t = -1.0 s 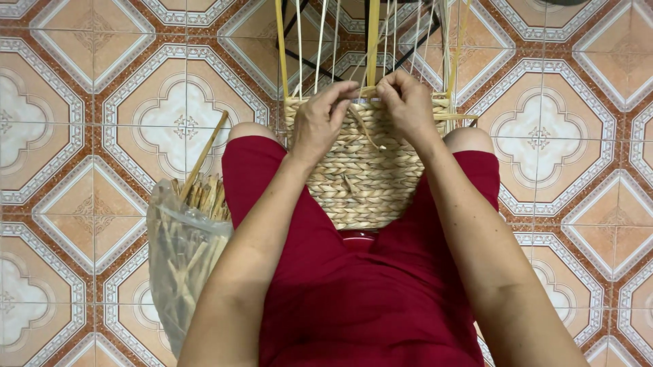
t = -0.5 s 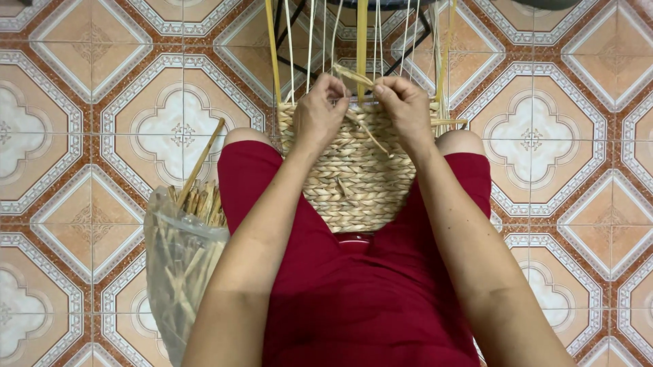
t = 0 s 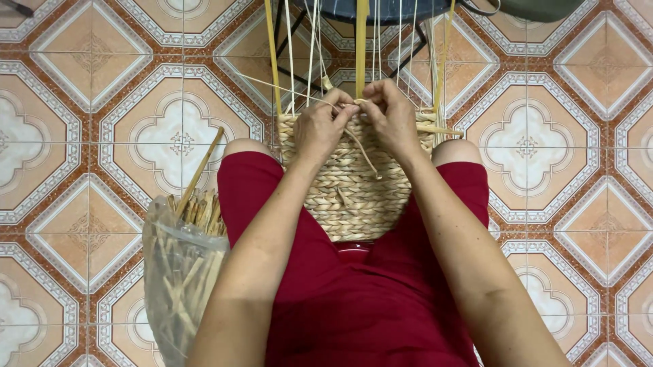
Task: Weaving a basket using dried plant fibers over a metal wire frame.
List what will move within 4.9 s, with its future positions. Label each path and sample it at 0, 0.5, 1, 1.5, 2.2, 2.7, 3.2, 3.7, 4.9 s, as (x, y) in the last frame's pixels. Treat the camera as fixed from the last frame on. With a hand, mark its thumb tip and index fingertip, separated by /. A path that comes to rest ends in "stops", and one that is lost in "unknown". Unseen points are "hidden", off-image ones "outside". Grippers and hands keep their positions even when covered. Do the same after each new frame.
large metal scissors: (480, 6) (480, 6) outside (436, 137) (369, 152) (369, 151) (381, 102) (395, 83) hidden
long flat dried fiber strand: (360, 102) (350, 99) (390, 127) (390, 122) (397, 117) (402, 115) (394, 119) (402, 112) (390, 117)
left hand: (355, 108)/(351, 104) (346, 103)/(335, 92) (346, 106)/(346, 99) (345, 100)/(341, 101) (343, 101)/(341, 104) (345, 100)/(342, 100) (340, 107)/(328, 92) (337, 110)/(343, 86) (338, 105)/(339, 97)
right hand: (366, 102)/(369, 94) (379, 88)/(375, 80) outside (410, 170)/(416, 130) (363, 153)/(352, 166) (356, 158)/(358, 165) (391, 130)/(398, 102) (381, 105)/(397, 85) unknown

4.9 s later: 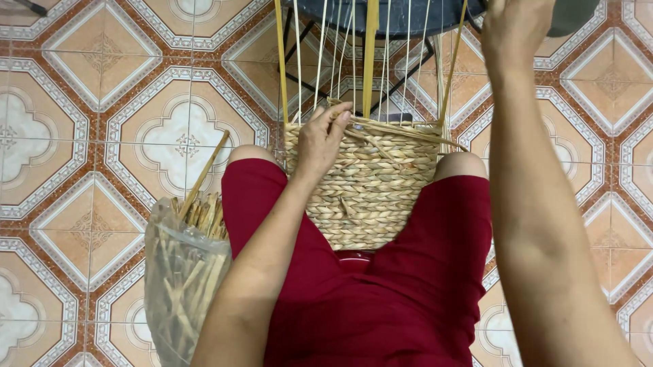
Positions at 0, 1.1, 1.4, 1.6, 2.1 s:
long flat dried fiber strand: (398, 131) (380, 120) (375, 123) stops
short thin dried fiber strand: (373, 144) (348, 133) (347, 125) (328, 117) (324, 128)
left hand: (347, 116)/(348, 109) (336, 123)/(333, 122) (340, 130)/(332, 126) (317, 117)/(314, 119) (323, 129)/(321, 123)

